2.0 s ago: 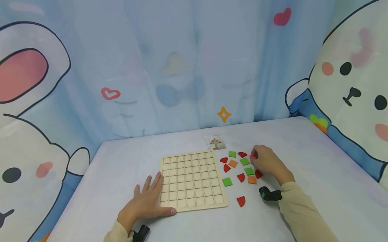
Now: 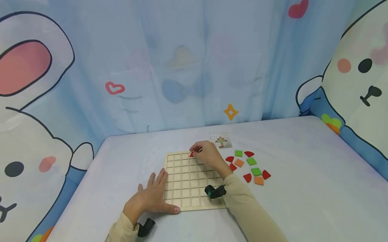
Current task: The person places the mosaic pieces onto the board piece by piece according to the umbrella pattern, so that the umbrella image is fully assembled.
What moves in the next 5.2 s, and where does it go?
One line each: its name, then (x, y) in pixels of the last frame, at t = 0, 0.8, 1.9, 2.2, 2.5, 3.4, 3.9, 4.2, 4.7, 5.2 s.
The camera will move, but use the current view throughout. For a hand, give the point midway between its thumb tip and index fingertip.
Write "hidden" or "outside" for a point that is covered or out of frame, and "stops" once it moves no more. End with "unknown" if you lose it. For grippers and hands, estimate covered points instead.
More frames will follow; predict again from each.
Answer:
red triangle mosaic piece: (192, 155) (192, 163) stops
red quarter-circle mosaic piece: (249, 154) (249, 154) (249, 154) (249, 154) (249, 154) (249, 154) (247, 154) (245, 147) (223, 144) (204, 150)
right hand: (203, 152) (203, 159) (202, 160) (205, 153) (222, 139) (258, 150) (259, 153) (256, 145) (234, 139) (216, 146)

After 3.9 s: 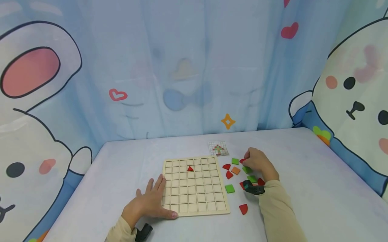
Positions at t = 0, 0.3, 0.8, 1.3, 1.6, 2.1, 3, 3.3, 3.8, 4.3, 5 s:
red quarter-circle mosaic piece: (243, 161) (241, 154) (221, 150) (202, 156) (191, 163) (186, 168) (183, 175) stops
right hand: (255, 160) (251, 152) (231, 146) (213, 153) (202, 160) (197, 164) (194, 171) (194, 172) (195, 172) (198, 165) (226, 150)

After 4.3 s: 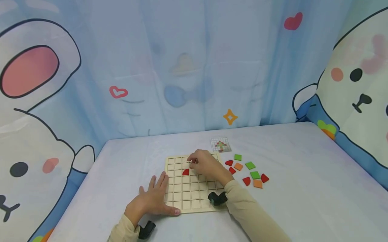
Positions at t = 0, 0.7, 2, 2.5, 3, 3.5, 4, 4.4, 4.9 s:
green square mosaic piece: (238, 157) hidden (237, 157) (225, 154) (205, 156) (197, 163) (194, 168) (193, 171) (193, 171)
right hand: (200, 162) (228, 147) (248, 155) (235, 151) (216, 153) (209, 159) (206, 165) stops

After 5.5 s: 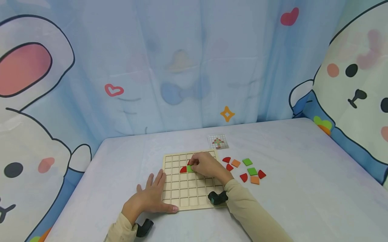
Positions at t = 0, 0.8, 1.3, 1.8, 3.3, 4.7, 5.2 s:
red quarter-circle mosaic piece: (227, 159) (227, 159) (227, 159) (226, 159) (199, 163) (197, 168) (197, 167)
right hand: (202, 165) (219, 152) (235, 155) (237, 159) (212, 161) (210, 164) (210, 164)

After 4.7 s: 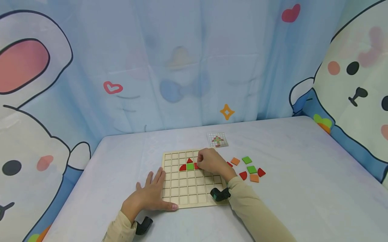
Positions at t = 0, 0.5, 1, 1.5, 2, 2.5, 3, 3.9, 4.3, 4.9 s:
red quarter-circle mosaic piece: (230, 165) (230, 165) (230, 165) (230, 165) (228, 163) (229, 161) (225, 161) (217, 161) (194, 167) (176, 174)
right hand: (209, 163) (209, 162) (214, 153) (235, 156) (236, 165) (237, 165) (238, 165) (228, 158) (205, 163) (187, 169)

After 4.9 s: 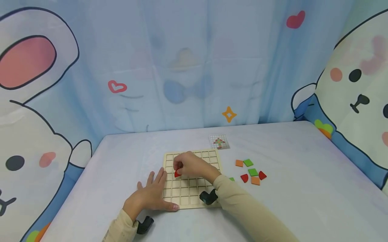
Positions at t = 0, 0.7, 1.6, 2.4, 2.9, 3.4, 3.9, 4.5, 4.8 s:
green square mosaic piece: (248, 163) (248, 163) (248, 163) hidden hidden (248, 161) (251, 159) (236, 155) (224, 156)
right hand: (189, 170) (188, 172) (190, 170) (227, 152) (247, 153) (255, 163) (257, 160) (245, 152) (235, 154)

